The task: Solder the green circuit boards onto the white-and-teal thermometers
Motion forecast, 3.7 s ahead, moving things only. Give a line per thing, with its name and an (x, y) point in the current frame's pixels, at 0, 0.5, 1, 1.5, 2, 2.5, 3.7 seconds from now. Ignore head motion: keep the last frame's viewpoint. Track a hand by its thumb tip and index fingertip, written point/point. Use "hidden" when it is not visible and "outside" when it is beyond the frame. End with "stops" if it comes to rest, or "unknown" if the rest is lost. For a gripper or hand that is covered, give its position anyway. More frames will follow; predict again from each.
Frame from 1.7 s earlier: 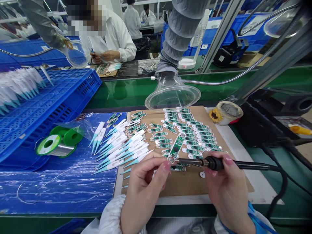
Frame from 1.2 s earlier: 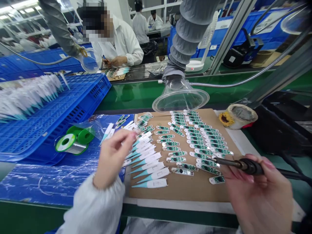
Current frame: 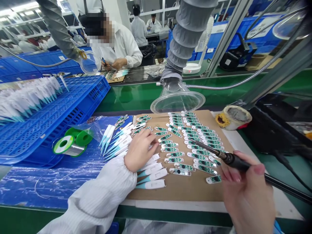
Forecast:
black soldering iron: (237, 162) (238, 162) (218, 155) (216, 156) (208, 159) (199, 178) (200, 172)
green circuit board: (165, 138) (166, 138) (149, 136) (151, 143) (166, 161) (176, 175) (176, 173)
white-and-teal thermometer: hidden hidden (142, 151) (153, 154) (138, 160) (148, 173) (150, 173)
left hand: (157, 142)/(157, 145) (159, 136)/(159, 138) (140, 130)/(138, 132) (148, 135)/(146, 136) (155, 152)/(159, 152) (165, 165)/(166, 168) (166, 165)/(173, 166)
right hand: (258, 163)/(234, 152) (254, 161)/(234, 150) (216, 161)/(214, 153) (214, 163)/(211, 154) (196, 173)/(201, 159) (186, 186)/(184, 183) (184, 179)/(189, 179)

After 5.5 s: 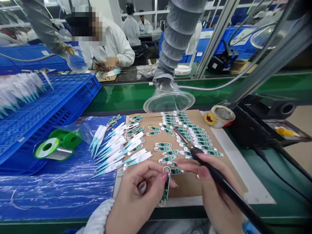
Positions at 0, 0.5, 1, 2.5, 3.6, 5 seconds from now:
black soldering iron: (204, 161) (214, 172) (210, 170) (198, 162) (222, 170) (227, 165)
green circuit board: (166, 187) (161, 185) (163, 189) (176, 175) (165, 145) (113, 110)
white-and-teal thermometer: (142, 187) (139, 184) (140, 188) (146, 187) (153, 180) (100, 138)
left hand: (168, 170)/(170, 181) (161, 166)/(162, 175) (167, 169)/(165, 179) (170, 171)/(178, 173) (157, 158)/(160, 170) (108, 113)/(107, 116)
right hand: (200, 169)/(197, 157) (221, 161)/(210, 163) (213, 158)/(207, 164) (196, 173)/(198, 162) (237, 161)/(220, 163) (230, 155)/(225, 159)

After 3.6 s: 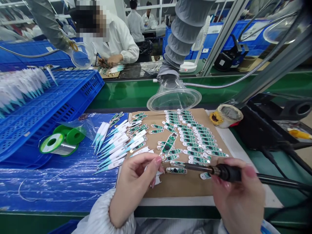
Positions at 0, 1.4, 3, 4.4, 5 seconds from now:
black soldering iron: (230, 173) (235, 167) (190, 169) (181, 171) (184, 168)
green circuit board: (169, 144) (116, 107) (116, 114) stops
white-and-teal thermometer: (156, 179) (103, 134) hidden (104, 132) (104, 132)
green circuit board: (138, 147) (138, 147) (183, 178) (165, 171) (168, 169)
white-and-teal thermometer: hidden (135, 179) (144, 145) (140, 170) (143, 167)
left hand: (161, 157)/(163, 170) (111, 110)/(110, 113) (136, 136)/(135, 140) (160, 165)/(163, 166) (159, 162)/(165, 163)
right hand: (248, 164)/(227, 165) (238, 157)/(232, 161) (176, 181)/(181, 168) (174, 178)/(171, 179) (175, 174)/(176, 177)

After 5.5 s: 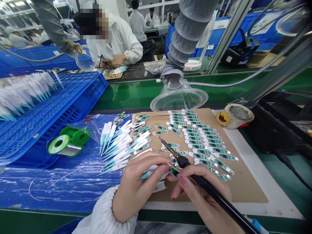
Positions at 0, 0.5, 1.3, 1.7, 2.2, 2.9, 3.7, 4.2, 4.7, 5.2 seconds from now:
black soldering iron: (190, 169) (191, 168) (200, 160) (198, 159) (227, 175) (220, 174) (224, 172) (241, 157) (222, 164) (222, 158)
green circuit board: (174, 170) (174, 169) (177, 182) (175, 185) (169, 182) (172, 187) (160, 185) (165, 181) (196, 175) (190, 169)
white-and-teal thermometer: (150, 172) (150, 176) (150, 184) (152, 186) (145, 180) (146, 185) (148, 183) (149, 183) (158, 187) (160, 185)
left hand: (166, 165)/(172, 163) (166, 164)/(176, 161) (170, 172)/(171, 168) (174, 174)/(178, 179) (168, 165)/(169, 173) (170, 166)/(170, 176) (172, 177)/(175, 184) (175, 174)/(183, 175) (180, 174)/(186, 177) (172, 174)/(178, 182)
right hand: (181, 177)/(181, 179) (183, 176)/(182, 176) (180, 172)/(191, 167) (184, 170)/(193, 164) (240, 164)/(224, 166) (225, 162)/(217, 167) (227, 156)/(217, 163) (259, 155)/(236, 150) (203, 175)/(217, 165) (206, 167)/(217, 153)

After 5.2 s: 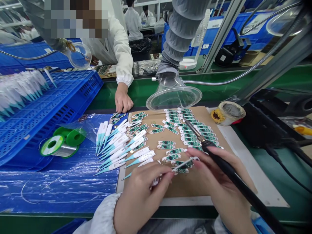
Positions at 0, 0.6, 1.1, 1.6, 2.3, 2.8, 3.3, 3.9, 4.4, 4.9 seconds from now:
black soldering iron: (214, 153) (216, 165) (215, 164) (236, 161) (235, 161) (233, 159) (235, 159) (226, 152) (216, 151) (198, 149)
green circuit board: (184, 164) (169, 145) (171, 147) (114, 115) stops
white-and-teal thermometer: (156, 182) (148, 175) (149, 177) (104, 137) (107, 134) stops
green circuit board: hidden hidden hidden (166, 143) (166, 143) (166, 143) (167, 139) (155, 129) (137, 147) (138, 139)
white-and-teal thermometer: hidden hidden hidden hidden hidden hidden hidden (137, 148) (133, 149) (127, 144)
left hand: (168, 171)/(173, 178) (164, 158)/(170, 172) (165, 160)/(171, 176) (116, 119)/(118, 124) (142, 147)/(141, 148) (160, 147)/(159, 149) (162, 139)/(159, 141) (144, 131)/(142, 133) (143, 145)/(143, 144) (134, 144)/(137, 142)
right hand: (199, 162)/(210, 148) (223, 153)/(211, 156) (223, 153)/(212, 157) (241, 151)/(233, 155) (247, 152)/(229, 152) (256, 160)/(230, 150) (255, 158)/(230, 149) (233, 157)/(224, 150) (215, 158)/(212, 149) unknown

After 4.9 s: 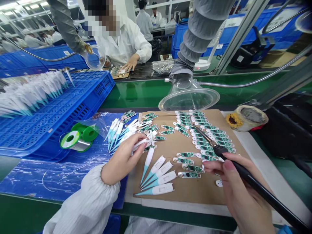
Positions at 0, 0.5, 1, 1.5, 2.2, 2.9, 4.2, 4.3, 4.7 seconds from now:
black soldering iron: (214, 154) (194, 151) (195, 143) (212, 138) (221, 138) hidden (243, 147) (241, 149) (240, 149)
green circuit board: (151, 139) (153, 136) (161, 129) (179, 127) (183, 123) (187, 122) (197, 134) (196, 134) (195, 138)
white-and-teal thermometer: (139, 144) (140, 134) (138, 111) (151, 101) (158, 106) (157, 121) (156, 127) stops
left hand: (146, 144)/(149, 142) (151, 135)/(154, 133) (155, 111)/(157, 112) (162, 99)/(166, 105) (170, 99)/(171, 107) (179, 120)/(177, 101) (190, 128)/(187, 128) (191, 127)/(188, 123) (193, 129)/(192, 132)

